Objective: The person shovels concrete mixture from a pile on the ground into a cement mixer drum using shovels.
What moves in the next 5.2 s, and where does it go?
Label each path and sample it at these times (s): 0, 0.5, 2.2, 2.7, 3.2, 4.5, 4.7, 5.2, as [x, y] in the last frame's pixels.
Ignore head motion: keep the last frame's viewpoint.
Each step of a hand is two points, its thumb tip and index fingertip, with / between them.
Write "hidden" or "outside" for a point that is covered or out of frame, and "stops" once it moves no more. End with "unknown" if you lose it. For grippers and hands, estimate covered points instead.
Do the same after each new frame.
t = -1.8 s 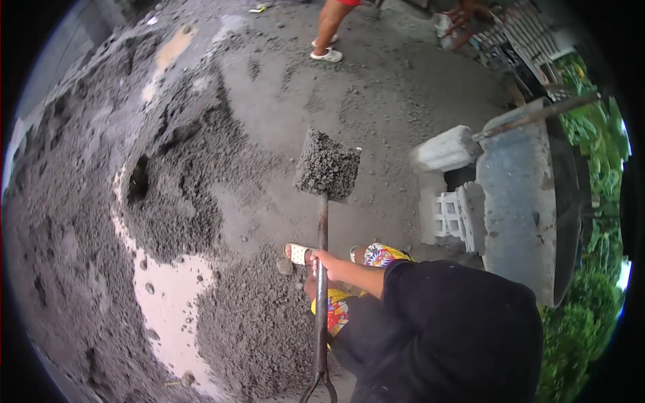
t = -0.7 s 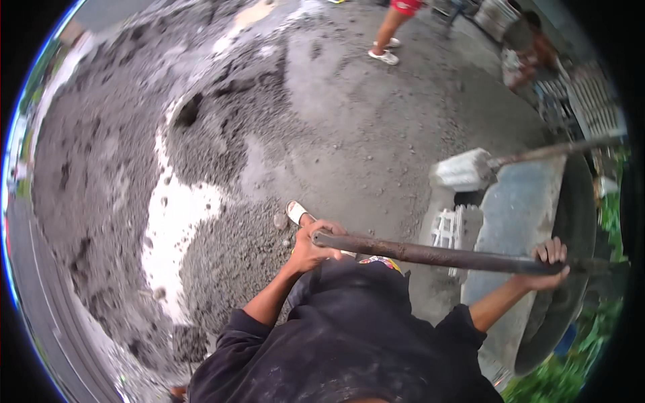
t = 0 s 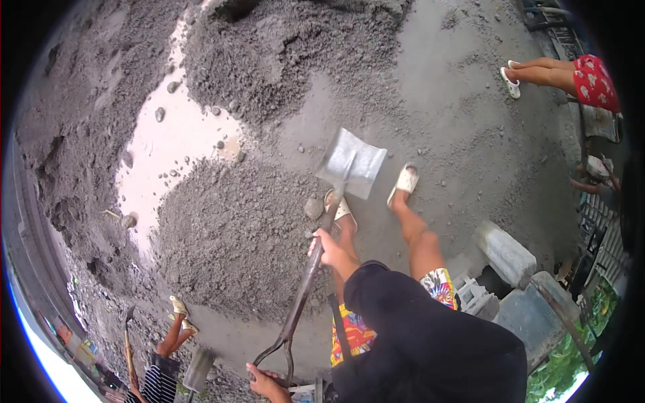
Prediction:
metal shovel with D-handle: [316, 254] [366, 112] outside outside outside [252, 227] [292, 216] [301, 192]
left hand: [249, 358]/[264, 369] [326, 208]/[341, 219] outside outside [447, 386]/[422, 383] [265, 355]/[278, 359] [279, 346]/[290, 349] [301, 324]/[311, 327]
right hand: [321, 225]/[323, 231] [361, 90]/[365, 95] [544, 386]/[536, 389] unknown

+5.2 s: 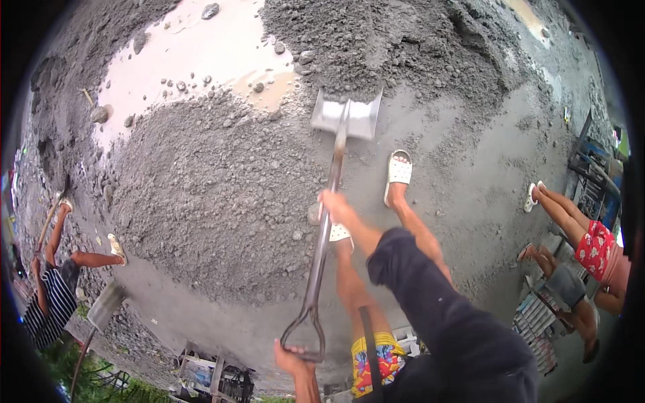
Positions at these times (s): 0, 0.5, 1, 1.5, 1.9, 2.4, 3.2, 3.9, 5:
metal shovel with D-handle: [330, 201] [343, 207] [362, 273] outside outside outside outside [372, 282] [416, 158]
left hand: [271, 345]/[283, 352] [295, 304]/[304, 308] [225, 380]/[235, 381] outside outside outside [237, 380]/[239, 380] [316, 368]/[311, 373] [363, 245]/[375, 263]
right hand: [318, 198]/[318, 202] [340, 163]/[343, 166] [339, 264]/[339, 269] outside outside outside outside [327, 277]/[328, 279] [399, 221]/[392, 237]

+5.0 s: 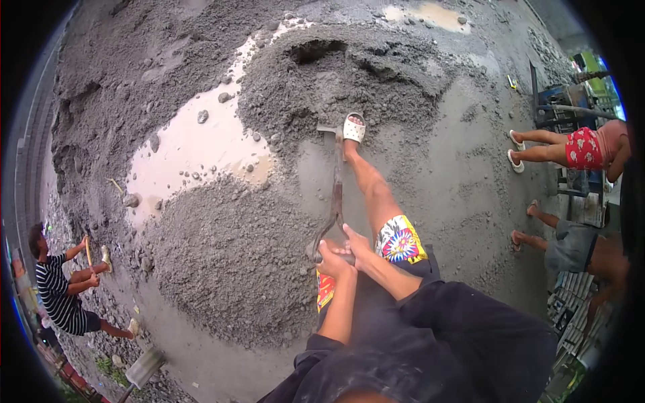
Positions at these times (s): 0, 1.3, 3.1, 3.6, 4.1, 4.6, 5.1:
metal shovel with D-handle: [338, 181] [309, 177] outside outside outside [394, 316] [325, 262]
left hand: [320, 240]/[331, 249] [271, 247]/[272, 251] outside outside outside/[390, 402] [244, 373]/[252, 385] [259, 343]/[271, 356]
right hand: [345, 223]/[346, 235] [340, 189]/[343, 192] outside outside outside [394, 291]/[394, 297] [315, 256]/[314, 260]

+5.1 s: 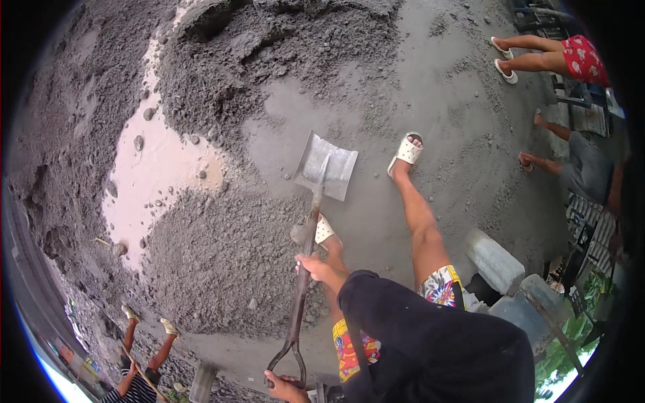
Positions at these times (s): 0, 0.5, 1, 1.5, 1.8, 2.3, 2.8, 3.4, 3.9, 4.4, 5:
metal shovel with D-handle: [306, 260] [377, 70] [391, 104] [407, 223] [469, 311] outside outside [476, 376] [458, 282] [290, 229] [320, 122]
left hand: [265, 370]/[281, 378] [354, 152]/[371, 165] [366, 228]/[383, 235] [267, 346]/[279, 351] [291, 394]/[293, 388] outside outside [336, 351]/[341, 352] [246, 370]/[257, 374] [243, 374]/[256, 376] [299, 259]/[310, 257]
right hand: [297, 252]/[298, 255] [363, 61]/[365, 63] [374, 107]/[375, 111] [386, 210]/[384, 217] [464, 301]/[459, 311] outside outside outside [454, 262]/[451, 273] [282, 218]/[285, 222] [309, 106]/[311, 110]

